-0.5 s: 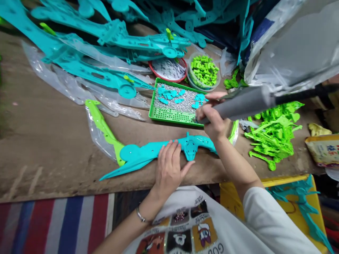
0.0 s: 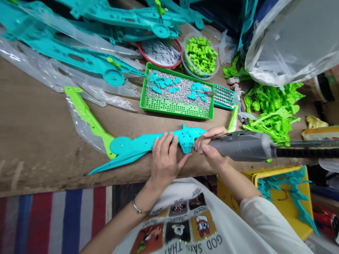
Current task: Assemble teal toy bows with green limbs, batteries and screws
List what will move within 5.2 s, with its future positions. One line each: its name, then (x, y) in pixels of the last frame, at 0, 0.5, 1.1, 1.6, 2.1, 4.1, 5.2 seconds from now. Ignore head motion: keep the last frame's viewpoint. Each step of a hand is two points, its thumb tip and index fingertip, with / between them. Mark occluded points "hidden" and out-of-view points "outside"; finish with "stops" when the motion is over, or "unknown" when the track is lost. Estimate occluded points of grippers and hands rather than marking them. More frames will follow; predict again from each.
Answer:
teal toy bow with green limbs: (185, 139) (184, 139) (183, 139) (184, 140) (183, 140) (182, 140) (176, 142)
grey electric screwdriver: (238, 146) (233, 130) (227, 94) (259, 104) hidden hidden (232, 100)
left hand: (189, 154)/(180, 136) (188, 153)/(179, 136) (186, 153)/(176, 135) (187, 153)/(176, 135) (187, 153)/(177, 135) (186, 154)/(176, 135) (182, 151)/(172, 134)
right hand: (202, 148)/(206, 138) (196, 138)/(197, 127) (204, 91)/(206, 92) (217, 104)/(218, 96) unknown

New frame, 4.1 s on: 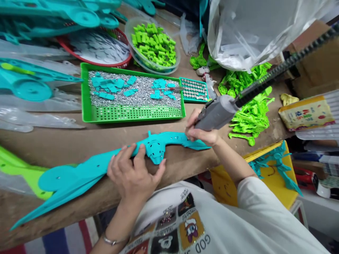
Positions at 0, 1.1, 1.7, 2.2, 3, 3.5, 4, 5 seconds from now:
teal toy bow with green limbs: (155, 148) (146, 153) (146, 152) (146, 151) (146, 152) (144, 156) (148, 154) (145, 149)
grey electric screwdriver: hidden (200, 93) (231, 85) (240, 129) (221, 99) (174, 95) (164, 96) (163, 96)
left hand: (163, 162)/(144, 145) (158, 159)/(137, 146) (158, 161)/(137, 145) (156, 163)/(138, 146) (156, 163)/(135, 146) (146, 171)/(133, 152) (150, 160)/(140, 137) (168, 148)/(161, 135)

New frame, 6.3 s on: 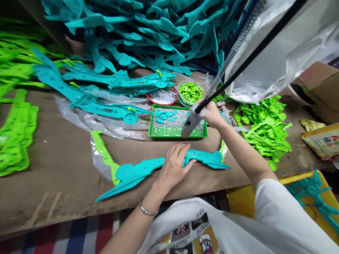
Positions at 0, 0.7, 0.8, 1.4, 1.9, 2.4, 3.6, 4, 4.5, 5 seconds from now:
teal toy bow with green limbs: (177, 158) (181, 157) (182, 158) (183, 158) (181, 157) (182, 157) (180, 154) (182, 155) (152, 168) (153, 169)
left hand: (193, 159)/(191, 144) (197, 168)/(199, 156) (198, 167)/(200, 156) (197, 165)/(202, 157) (196, 166)/(198, 154) (190, 163)/(197, 148) (110, 163)/(110, 147) (103, 164)/(105, 156) (193, 186)/(193, 180) (195, 184)/(191, 181)
right hand: (189, 108)/(194, 107) (205, 154)/(204, 153) (205, 154)/(205, 154) (202, 153)/(203, 153) (204, 155)/(202, 155) (217, 167)/(217, 156) (227, 162)/(227, 157) (226, 165)/(225, 160) (201, 198)/(201, 201) (217, 171)/(209, 166)

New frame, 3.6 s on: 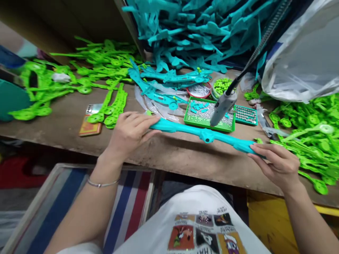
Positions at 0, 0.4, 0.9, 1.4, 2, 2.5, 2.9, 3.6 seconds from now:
teal toy bow with green limbs: (207, 135) (208, 137) (183, 143) (184, 145) (184, 141) (199, 149) (200, 147) (205, 146)
left hand: (159, 131)/(160, 120) (155, 131)/(157, 126) (213, 168)/(213, 164) (215, 168)/(212, 165) (218, 167)/(213, 162) (192, 169)/(192, 169) (157, 152)/(158, 152) (163, 153)/(164, 154)
right hand: (252, 155)/(251, 149) (250, 159)/(249, 152) (218, 182)/(219, 183) (239, 165)/(231, 158) (236, 167)/(235, 167) (240, 157)/(230, 146) (215, 152)/(208, 138) (136, 141)/(143, 131)

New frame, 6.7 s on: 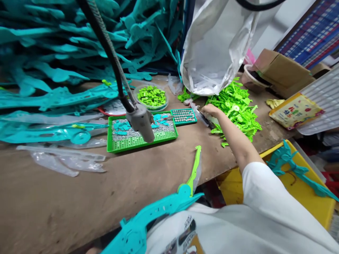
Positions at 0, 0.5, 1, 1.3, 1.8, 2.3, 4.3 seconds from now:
teal toy bow with green limbs: hidden hidden hidden (143, 249) (145, 252) (157, 226) (170, 216)
hammer with cloth-wrapped head: (198, 113) (199, 112) (212, 113) (213, 175) (219, 189) (230, 158) (214, 103)
right hand: (202, 113)/(203, 114) (202, 113)/(205, 114) (220, 124)/(221, 123) (227, 185)/(220, 171) (234, 200)/(226, 185) (232, 171)/(232, 158) (223, 116)/(221, 106)

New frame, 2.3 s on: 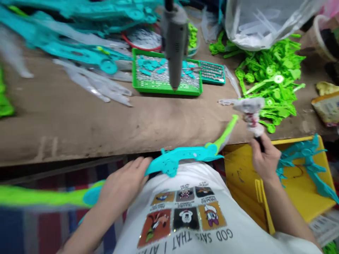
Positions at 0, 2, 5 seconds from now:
teal toy bow with green limbs: (169, 162) (184, 157) hidden
hammer with cloth-wrapped head: (255, 127) (252, 66) (226, 66)
left hand: (147, 172)/(151, 164) (170, 152)/(173, 148) unknown
right hand: (250, 142)/(255, 129) (256, 86)/(259, 73) unknown

